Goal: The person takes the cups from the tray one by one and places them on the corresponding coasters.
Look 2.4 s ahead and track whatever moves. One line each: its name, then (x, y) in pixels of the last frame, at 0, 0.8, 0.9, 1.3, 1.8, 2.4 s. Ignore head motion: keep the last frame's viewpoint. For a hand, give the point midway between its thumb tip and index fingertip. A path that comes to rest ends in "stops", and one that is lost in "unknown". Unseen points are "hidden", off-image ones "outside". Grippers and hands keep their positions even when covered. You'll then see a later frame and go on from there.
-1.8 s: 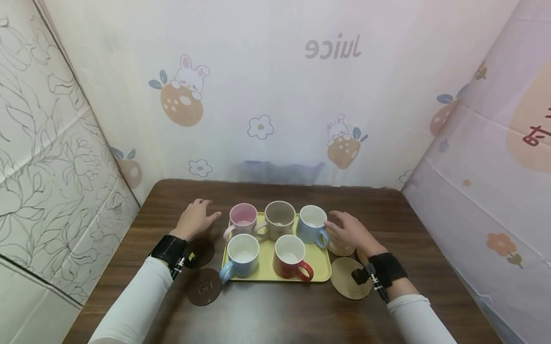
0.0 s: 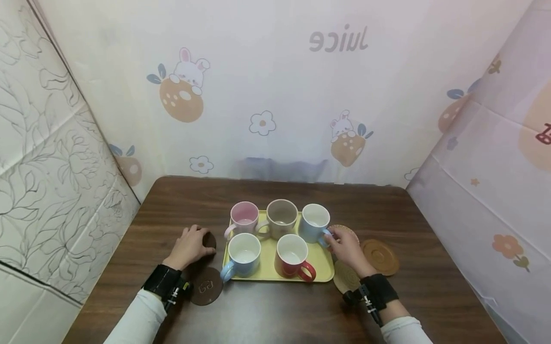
dark brown round coaster: (203, 244) (208, 204) (209, 203) (214, 197) (218, 195) (216, 191)
left hand: (218, 241) (220, 203) (221, 202) (226, 198) (229, 196) (231, 190)

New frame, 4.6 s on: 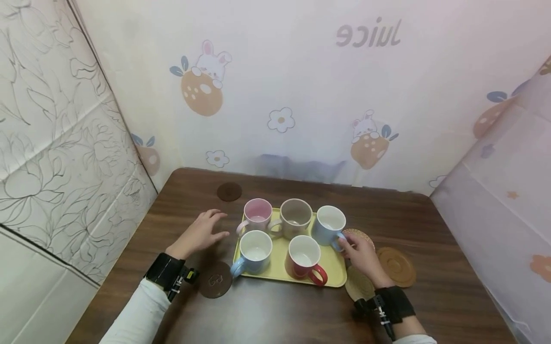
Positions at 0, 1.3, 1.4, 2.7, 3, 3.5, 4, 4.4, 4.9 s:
dark brown round coaster: (214, 279) (214, 276) (215, 276) (218, 271) (217, 268) (211, 244) (210, 217) (222, 199) (244, 189)
left hand: (234, 226) (234, 268) (234, 268) (232, 275) (231, 270) (223, 245) (220, 218) (231, 201) (254, 193)

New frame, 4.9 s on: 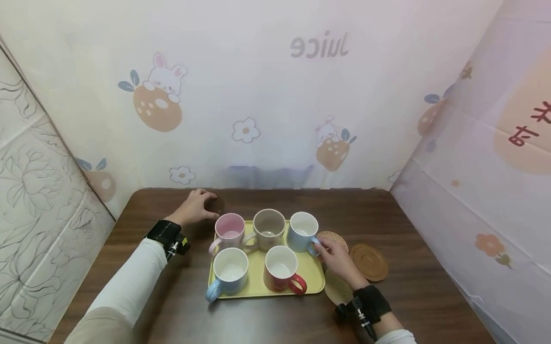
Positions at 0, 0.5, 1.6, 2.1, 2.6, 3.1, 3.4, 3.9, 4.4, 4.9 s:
dark brown round coaster: (214, 205) (226, 205) (237, 206) stops
left hand: (224, 208) (238, 208) (248, 210) (243, 205) (230, 203) (220, 210) (216, 219) (220, 230) (222, 239) (224, 249)

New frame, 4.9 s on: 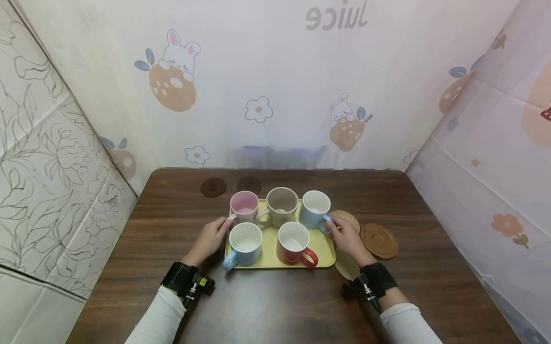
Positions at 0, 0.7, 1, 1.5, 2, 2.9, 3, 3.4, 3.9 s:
woven rattan coaster: (344, 224) (344, 224) (344, 224) (343, 225) (343, 224) (343, 223) (343, 224) (342, 221) (344, 208)
right hand: (336, 222) (337, 223) (346, 223) (351, 223) (347, 226) (346, 226) (346, 227) (346, 225) (351, 212)

